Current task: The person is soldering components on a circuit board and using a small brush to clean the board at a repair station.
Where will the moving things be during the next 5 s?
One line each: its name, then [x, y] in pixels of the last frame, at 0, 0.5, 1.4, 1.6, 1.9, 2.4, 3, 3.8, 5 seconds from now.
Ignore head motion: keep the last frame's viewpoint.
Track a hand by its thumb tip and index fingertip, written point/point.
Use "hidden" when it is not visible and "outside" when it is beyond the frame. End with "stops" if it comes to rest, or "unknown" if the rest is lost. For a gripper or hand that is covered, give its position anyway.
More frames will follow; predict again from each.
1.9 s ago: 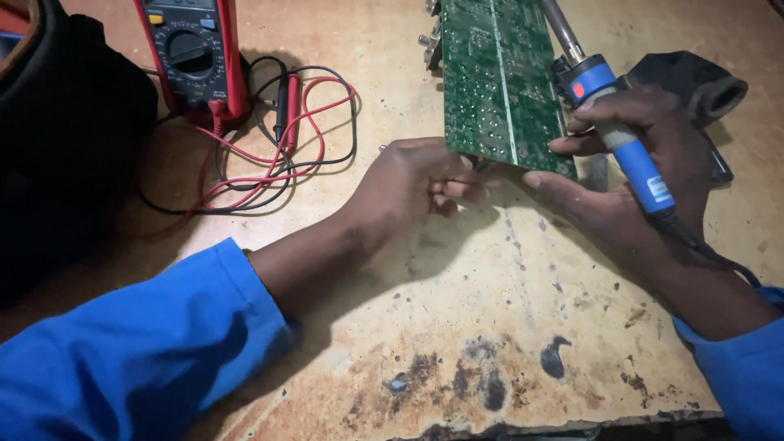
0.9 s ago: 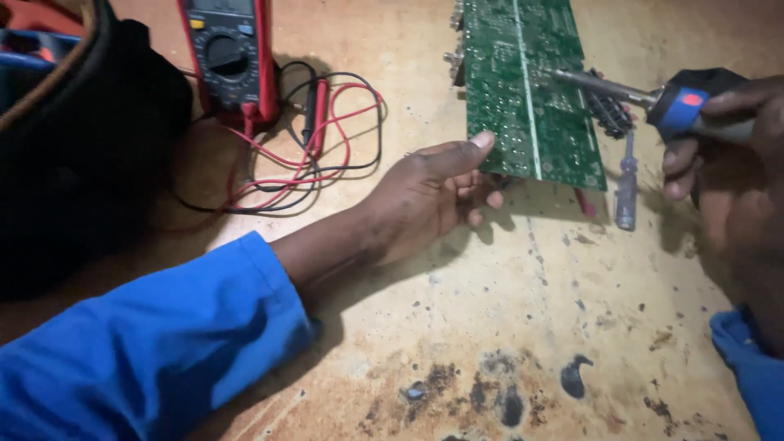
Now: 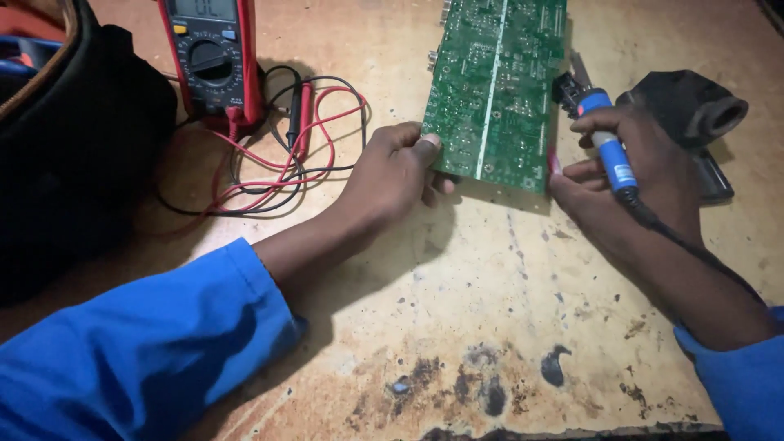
green circuit board: [496, 76] [501, 69] [496, 86] [494, 81] [473, 59] [479, 68] stops
blue and grey soldering iron: [604, 132] [738, 98] [601, 143] [579, 141] [558, 115] [603, 208] [598, 207] [616, 192] [612, 202]
pink toothbrush: [554, 159] [624, 125] [430, 117] [413, 115] [411, 115] [418, 115] [420, 114] [441, 135] [465, 175]
left hand: [435, 137]/[437, 167] [432, 143]/[445, 149] [452, 96]/[459, 134] [429, 97]/[433, 142] [425, 99]/[427, 138] [416, 114]/[427, 149] [418, 114]/[427, 146] [447, 131]/[446, 163] [454, 174]/[451, 183]
right hand: [560, 175]/[574, 124] [690, 148]/[704, 114] [524, 193]/[567, 159] [505, 200]/[553, 144] [513, 160]/[540, 121] [606, 208]/[590, 170] [602, 209]/[583, 171] [627, 187]/[600, 164] [617, 192]/[599, 167]

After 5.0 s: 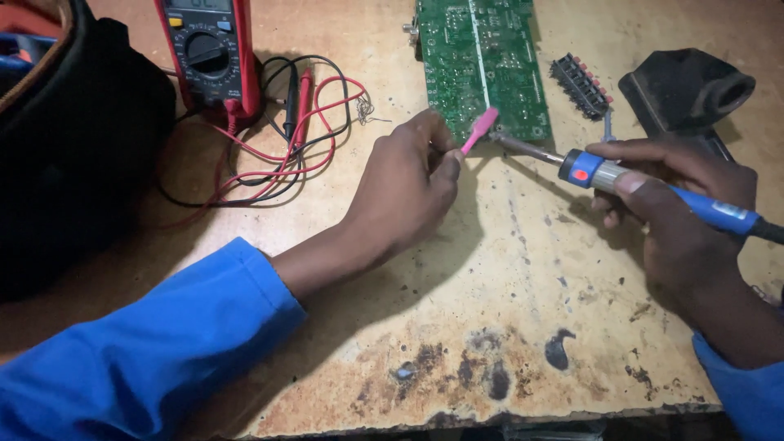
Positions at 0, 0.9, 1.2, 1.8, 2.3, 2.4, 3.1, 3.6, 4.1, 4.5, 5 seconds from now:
green circuit board: [478, 51] [442, 76] [444, 71] [444, 71] [444, 71] [444, 71] [444, 71] [464, 67] stops
blue and grey soldering iron: [611, 179] [604, 185] [600, 186] [601, 193] [609, 186] [611, 181] [609, 178] [612, 176] [617, 171] [600, 184] [606, 183]
pink toothbrush: [461, 154] [425, 207] [420, 232] [396, 160] [422, 145] [424, 142] [445, 158] [441, 212] [426, 190] [420, 159] [425, 156]
left hand: [451, 156]/[448, 165] [416, 218]/[409, 222] [408, 236]/[401, 250] [390, 160]/[381, 171] [416, 145]/[408, 156] [419, 142]/[409, 152] [437, 156]/[433, 171] [437, 214]/[436, 229] [414, 200]/[412, 214] [413, 160]/[407, 173] [421, 153]/[414, 166]
right hand: [616, 169]/[598, 145] [604, 183]/[597, 146] [600, 183]/[590, 149] [612, 186]/[590, 160] [623, 174]/[593, 158] [626, 169]/[595, 152] [624, 162]/[593, 152] [626, 161]/[606, 143] [632, 160]/[605, 145] [612, 173]/[588, 155] [621, 174]/[589, 161]

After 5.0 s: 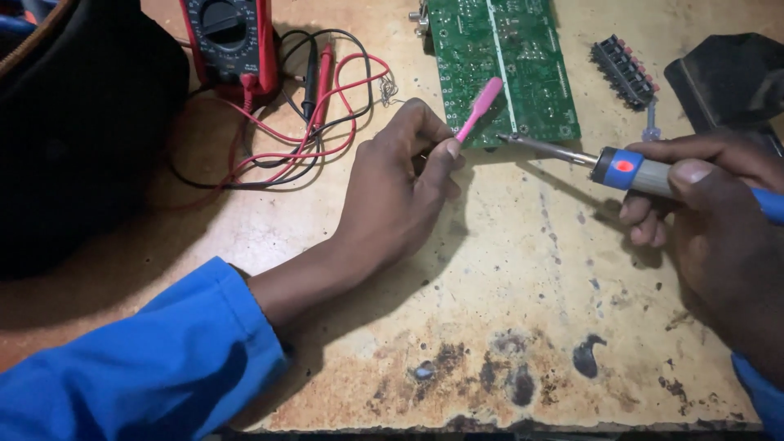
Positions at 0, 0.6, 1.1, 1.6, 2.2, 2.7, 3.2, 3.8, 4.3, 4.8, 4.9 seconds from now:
green circuit board: [497, 47] [497, 47] [498, 46] [505, 45] [505, 45] [505, 45] [505, 45] [505, 45] [513, 45] [516, 53] [519, 44]
blue and grey soldering iron: [654, 178] [639, 188] [669, 169] [667, 174] [652, 177] [656, 162] [658, 158] [646, 169] [689, 151] [668, 147] [664, 147]
pink toothbrush: [458, 141] [468, 139] [460, 185] [453, 222] [457, 145] [459, 137] [461, 136] [480, 135] [473, 183] [463, 187] [465, 189]
left hand: [454, 137]/[445, 151] [460, 141]/[458, 156] [451, 192]/[454, 207] [444, 221]/[442, 232] [450, 148]/[445, 158] [453, 135]/[448, 147] [455, 136]/[452, 144] [467, 136]/[469, 153] [459, 188]/[463, 198] [447, 201]/[457, 211] [452, 199]/[458, 209]
right hand: [674, 168]/[636, 152] [661, 178]/[634, 155] [693, 159]/[663, 133] [694, 165]/[662, 139] [678, 163]/[639, 148] [677, 151]/[638, 140] [677, 149]/[638, 137] [661, 157]/[635, 140] [717, 148]/[691, 122] [682, 155]/[649, 124] [682, 159]/[650, 126]

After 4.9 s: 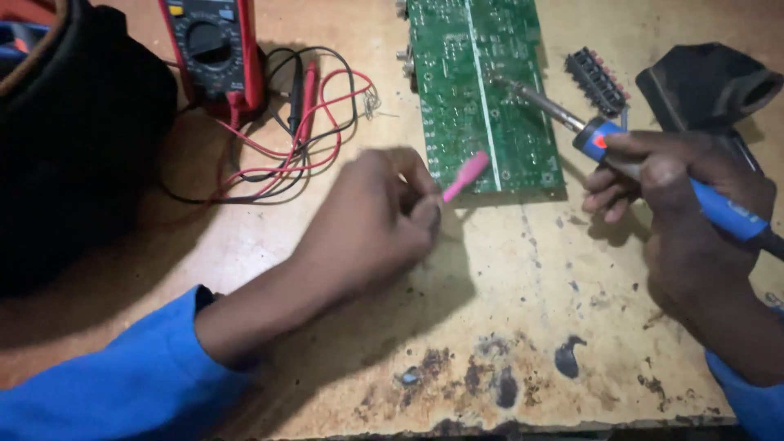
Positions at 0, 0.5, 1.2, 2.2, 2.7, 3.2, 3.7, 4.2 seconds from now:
blue and grey soldering iron: [627, 156] [665, 172] [648, 180] [644, 182] [640, 186] [647, 191] [652, 188] [653, 188]
pink toothbrush: [442, 200] [442, 178] [444, 168] [450, 177] [460, 182] [463, 195] [453, 204] [455, 205]
left hand: [431, 210]/[437, 219] [436, 182]/[432, 191] [442, 170]/[434, 182] [444, 183]/[451, 184] [458, 180]/[450, 190] [455, 195]/[456, 209] [442, 210]/[442, 222] [445, 212]/[443, 219]
right hand: [642, 167]/[615, 136] [687, 167]/[647, 138] [674, 161]/[629, 153] [663, 163]/[628, 160] [663, 170]/[630, 163] [667, 166]/[639, 163] [673, 165]/[644, 163] [676, 167]/[645, 164]

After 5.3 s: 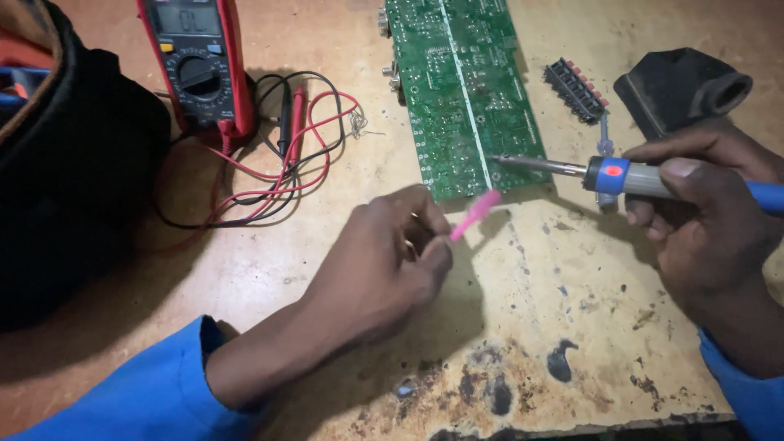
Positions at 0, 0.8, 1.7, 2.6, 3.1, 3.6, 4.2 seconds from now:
blue and grey soldering iron: [642, 180] [627, 182] [636, 178] [627, 183] [629, 173] [628, 175] [622, 182]
pink toothbrush: [452, 238] [435, 200] [440, 221] [427, 193] [428, 182] [429, 182] [442, 198]
left hand: [446, 244]/[444, 255] [427, 201]/[427, 210] [431, 230]/[436, 242] [425, 196]/[421, 202] [419, 184]/[425, 189] [421, 183]/[426, 189] [433, 205]/[435, 216]
right hand: [668, 161]/[636, 160] [649, 163]/[617, 166] [655, 163]/[643, 172] [650, 160]/[623, 169] [652, 155]/[629, 172] [647, 156]/[619, 167] [645, 159]/[616, 163]

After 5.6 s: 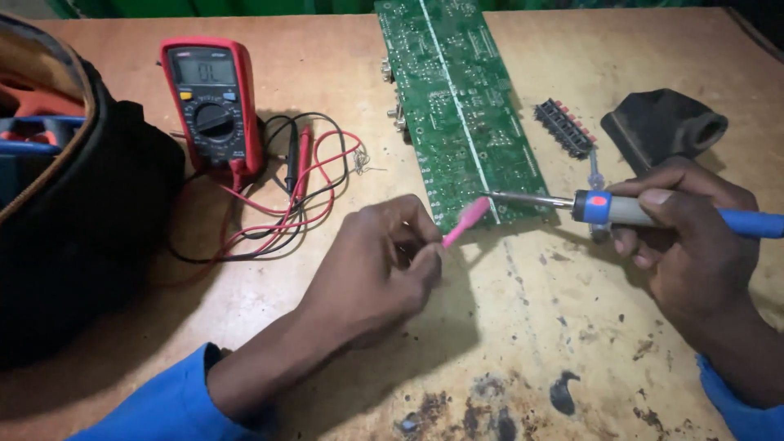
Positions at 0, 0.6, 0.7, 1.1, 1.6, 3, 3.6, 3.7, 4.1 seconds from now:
pink toothbrush: [443, 244] [433, 227] [434, 227] stops
left hand: [436, 251]/[436, 264] [430, 231]/[429, 235] [432, 231]/[429, 236] [432, 221]/[428, 226] stops

